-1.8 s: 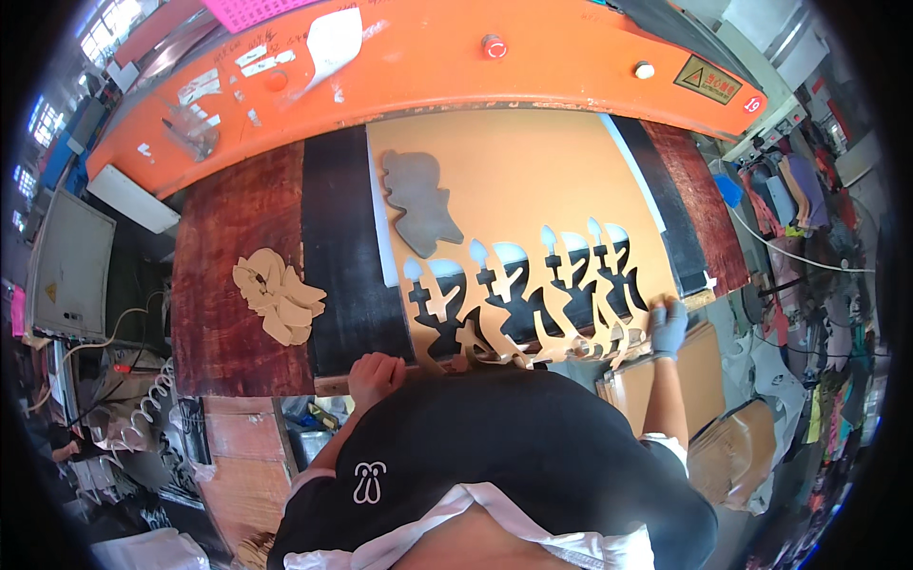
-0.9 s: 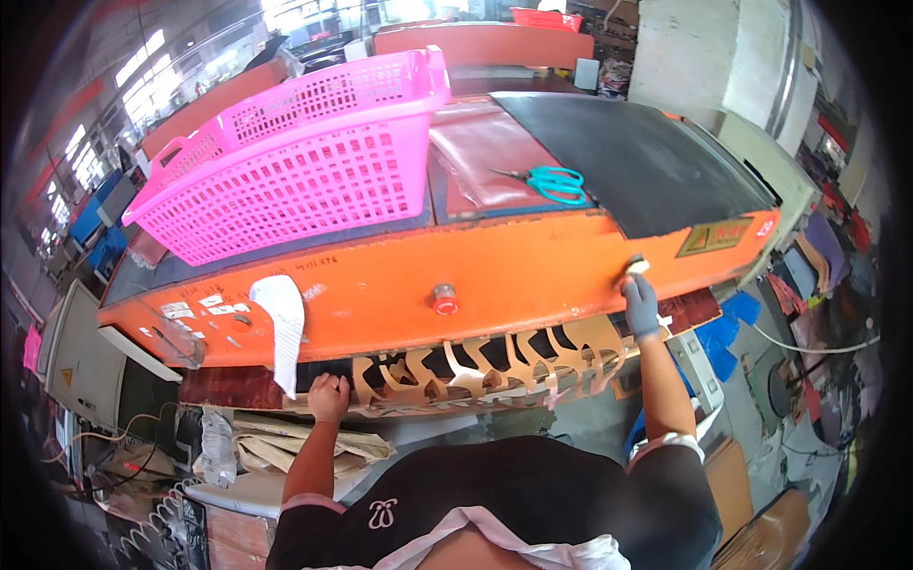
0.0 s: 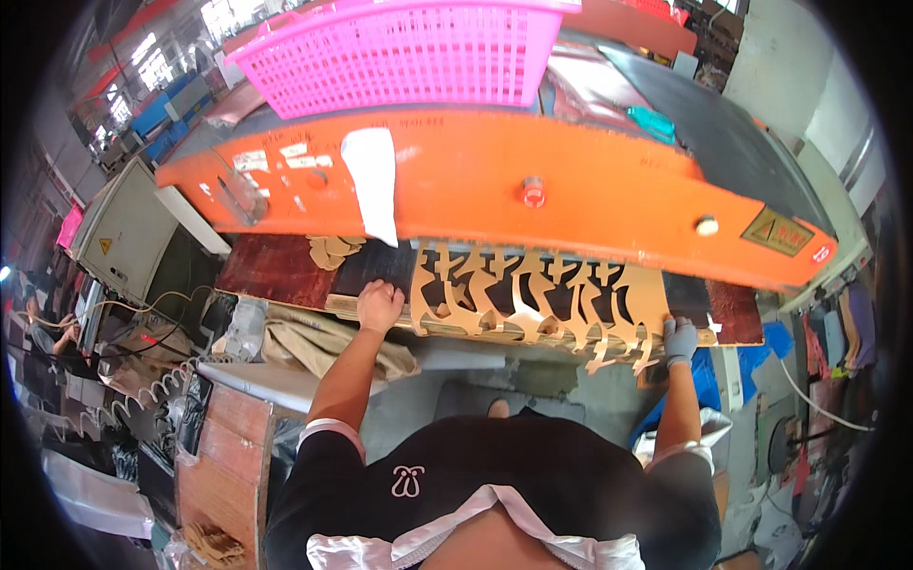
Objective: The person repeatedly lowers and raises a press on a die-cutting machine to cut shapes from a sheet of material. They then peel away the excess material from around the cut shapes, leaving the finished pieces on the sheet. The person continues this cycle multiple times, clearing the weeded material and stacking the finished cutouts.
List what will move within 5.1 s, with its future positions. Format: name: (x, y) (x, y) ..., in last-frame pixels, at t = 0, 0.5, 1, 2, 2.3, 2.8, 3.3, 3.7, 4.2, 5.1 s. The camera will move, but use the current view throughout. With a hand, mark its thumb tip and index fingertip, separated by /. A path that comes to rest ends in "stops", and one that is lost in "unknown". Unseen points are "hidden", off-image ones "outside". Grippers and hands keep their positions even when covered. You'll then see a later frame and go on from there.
grey metal cutting die: (460, 244) (460, 244) (458, 322) (512, 346) (508, 351) (502, 358) (493, 332) stops
red-brown sliding press table: (371, 271) (355, 347) (344, 381) (344, 381) (344, 381) (344, 381) (353, 356) (371, 291) (356, 255) (359, 285)
tan sheet of material: (535, 288) (515, 360) (498, 422) (498, 422) (498, 422) (498, 422) (498, 422) (536, 315) (528, 274) (511, 311)
left hand: (399, 294)/(389, 301) (380, 418)/(371, 427) (399, 398)/(395, 374) (408, 412)/(408, 389) (460, 465)/(468, 443) (461, 463)/(468, 441) (363, 452)/(359, 451) (379, 349)/(368, 360) (392, 278)/(386, 283) (387, 326)/(378, 332)
right hand: (670, 319)/(673, 326) (680, 409)/(687, 406) (410, 416)/(445, 376) (504, 413)/(526, 388) (476, 424)/(506, 394) (476, 425)/(504, 393) (612, 464)/(621, 457) (679, 295)/(672, 294) (676, 304)/(676, 305) (678, 351)/(679, 357)

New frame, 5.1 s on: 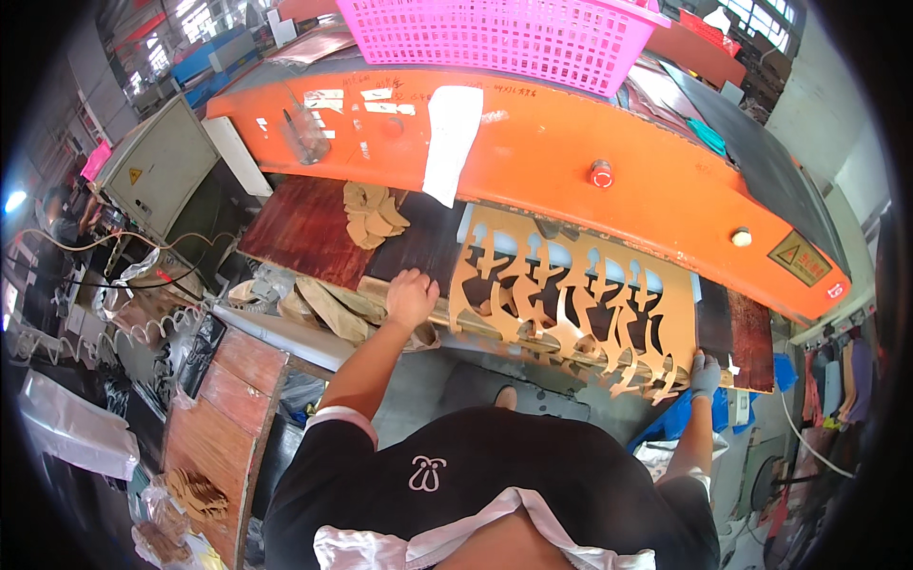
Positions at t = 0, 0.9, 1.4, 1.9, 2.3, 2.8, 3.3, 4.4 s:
grey metal cutting die: (542, 304) (542, 304) (525, 343) (587, 335) (587, 354) (586, 356) (584, 358) (580, 365)
red-brown sliding press table: (411, 242) (384, 318) (385, 328) stops
tan sheet of material: (571, 285) (527, 442) stops
left hand: (434, 286)/(424, 291) (406, 410)/(402, 408) (485, 382)/(495, 360) (486, 386)/(498, 368) (486, 385)/(497, 367) (521, 433)/(541, 417) stops
right hand: (699, 352)/(699, 359) (676, 446)/(690, 438) (494, 397)/(538, 369) (584, 389)/(592, 367) (585, 391)/(611, 373) (561, 409)/(596, 386) (561, 407)/(594, 387) (631, 413)/(637, 404)

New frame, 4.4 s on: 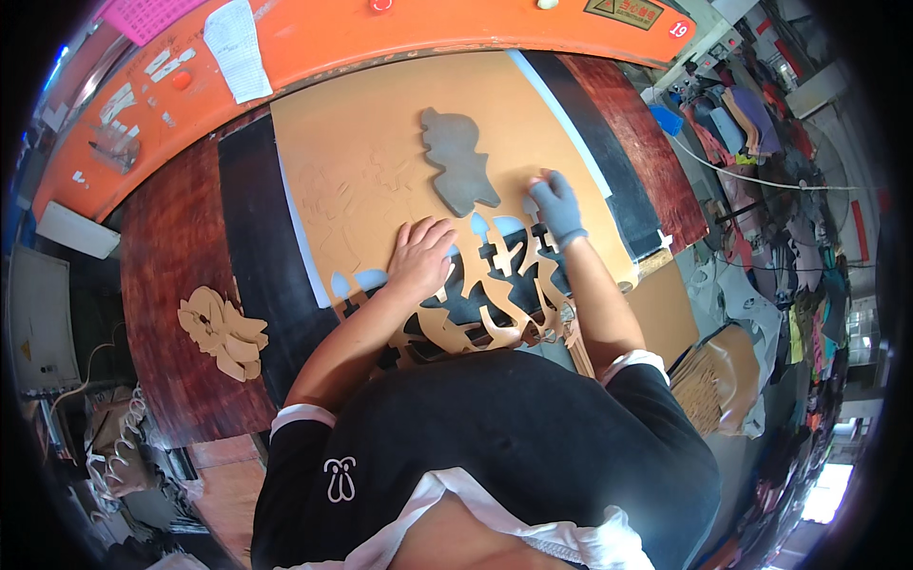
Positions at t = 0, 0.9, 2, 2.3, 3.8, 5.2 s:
grey metal cutting die: (456, 161) (456, 161) hidden hidden (540, 358) (584, 349)
red-brown sliding press table: (264, 256) (285, 300) (290, 349) (296, 340) (355, 450) (355, 450)
tan sheet of material: (425, 199) (509, 263) (506, 295) (494, 298) (532, 381) (532, 381)
left hand: (447, 262)/(453, 235) (334, 364)/(332, 375) (329, 330)/(323, 332) (347, 356)/(342, 366) (518, 414)/(515, 400) (554, 407)/(560, 387)
right hand: (533, 184)/(534, 178) (612, 234)/(621, 227) (595, 218)/(596, 223) (615, 231)/(615, 235) (529, 397)/(552, 361) (567, 373)/(590, 343)

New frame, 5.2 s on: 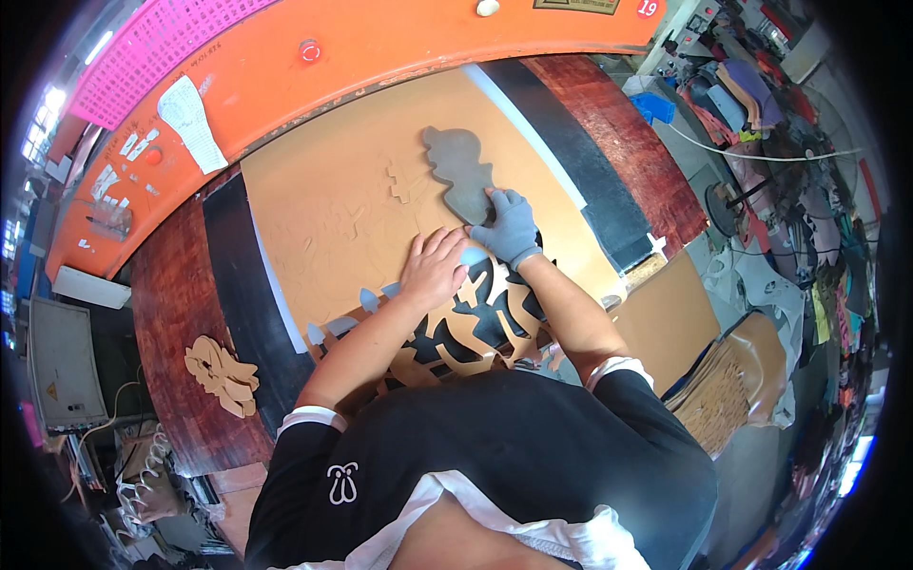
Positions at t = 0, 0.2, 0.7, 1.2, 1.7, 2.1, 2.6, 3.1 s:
red-brown sliding press table: (250, 299) (250, 299) (250, 299) (249, 292) (261, 320) (269, 342) (281, 381) (277, 381)
tan sheet of material: (421, 214) (421, 214) (421, 214) (421, 214) (426, 247) (439, 271) (459, 303) (454, 294)
left hand: (463, 271)/(462, 242) (465, 270)/(464, 241) (465, 268)/(464, 240) (424, 304)/(423, 280) (341, 402)/(337, 404) (331, 390)/(330, 397) (328, 374)/(327, 389) (324, 375)/(324, 382)
right hand: (470, 228)/(488, 189) (469, 232)/(489, 194) (528, 207)/(533, 193) (593, 254)/(601, 245) (598, 256)/(608, 250) (605, 199)/(601, 197) (576, 248)/(578, 246) (587, 244)/(592, 244)

